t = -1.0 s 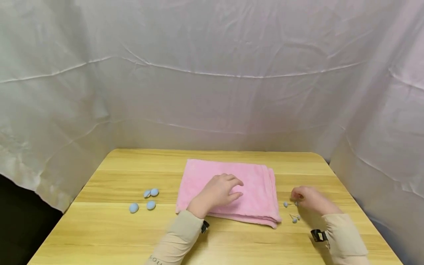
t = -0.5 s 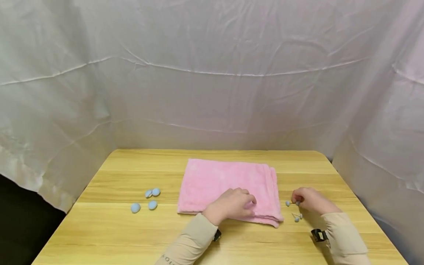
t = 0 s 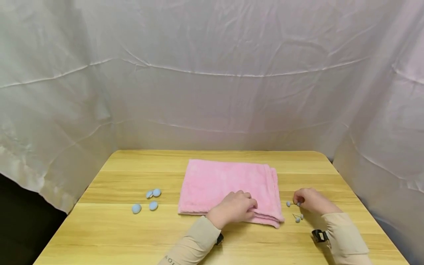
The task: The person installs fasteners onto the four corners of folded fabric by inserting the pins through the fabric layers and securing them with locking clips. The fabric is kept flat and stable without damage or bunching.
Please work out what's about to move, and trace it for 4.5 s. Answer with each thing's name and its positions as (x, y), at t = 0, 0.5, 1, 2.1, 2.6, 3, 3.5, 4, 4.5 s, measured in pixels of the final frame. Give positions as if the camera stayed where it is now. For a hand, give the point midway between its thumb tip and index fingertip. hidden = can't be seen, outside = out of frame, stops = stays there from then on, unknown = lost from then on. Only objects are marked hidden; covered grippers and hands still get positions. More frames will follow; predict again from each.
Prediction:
small blue-headed pin: (299, 204) (297, 200) (288, 183) (255, 184) (253, 183) (251, 184) hidden hidden hidden
left hand: (256, 212) (257, 204) (251, 186) (246, 178) (247, 178) (248, 179) (250, 180) (251, 180) (242, 180)
right hand: (300, 205) (297, 201) (287, 185) (254, 184) (252, 183) (253, 173) (254, 173) (253, 178) (254, 179)

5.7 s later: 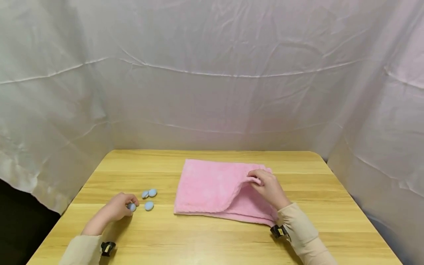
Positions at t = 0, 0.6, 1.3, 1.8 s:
round blue locking clip: (132, 207) (136, 199) (170, 173) (205, 162)
left hand: (136, 210) (142, 200) (175, 173) (209, 162)

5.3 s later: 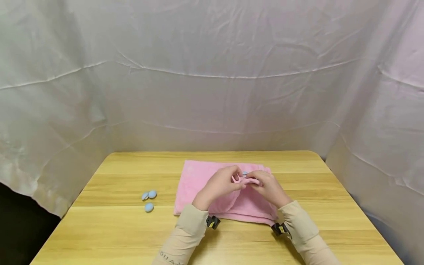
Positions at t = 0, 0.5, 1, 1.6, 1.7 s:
small blue-headed pin: hidden hidden (247, 180) (224, 166) (220, 168)
left hand: (245, 182) (247, 182) (246, 176) (221, 166) (218, 167)
right hand: (248, 181) (248, 181) (260, 177) (283, 191) (283, 194)

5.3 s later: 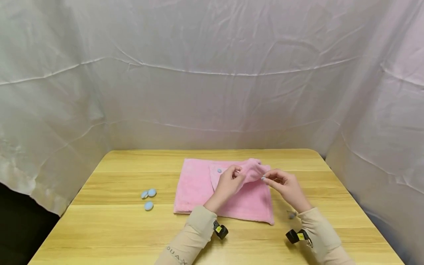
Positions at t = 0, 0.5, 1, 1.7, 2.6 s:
small blue-headed pin: (264, 179) (255, 184) (254, 183) hidden hidden
left hand: (245, 173) (249, 174) (253, 177) (256, 180) (239, 180)
right hand: (266, 178) (257, 184) (256, 183) (260, 175) (258, 185)

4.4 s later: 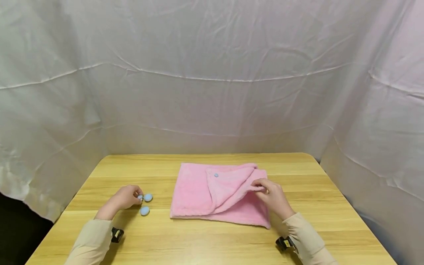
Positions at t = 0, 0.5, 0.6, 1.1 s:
round blue locking clip: (140, 197) (147, 185) (152, 182) (184, 169)
left hand: (142, 199) (152, 187) (157, 183) (189, 168)

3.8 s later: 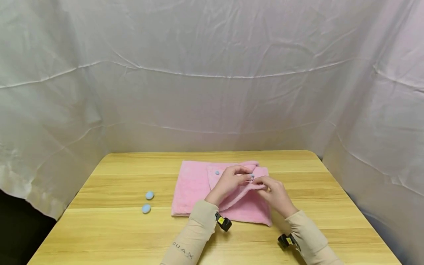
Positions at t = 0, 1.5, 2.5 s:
left hand: (253, 175) (251, 189) (239, 170)
right hand: (255, 186) (256, 186) (277, 176)

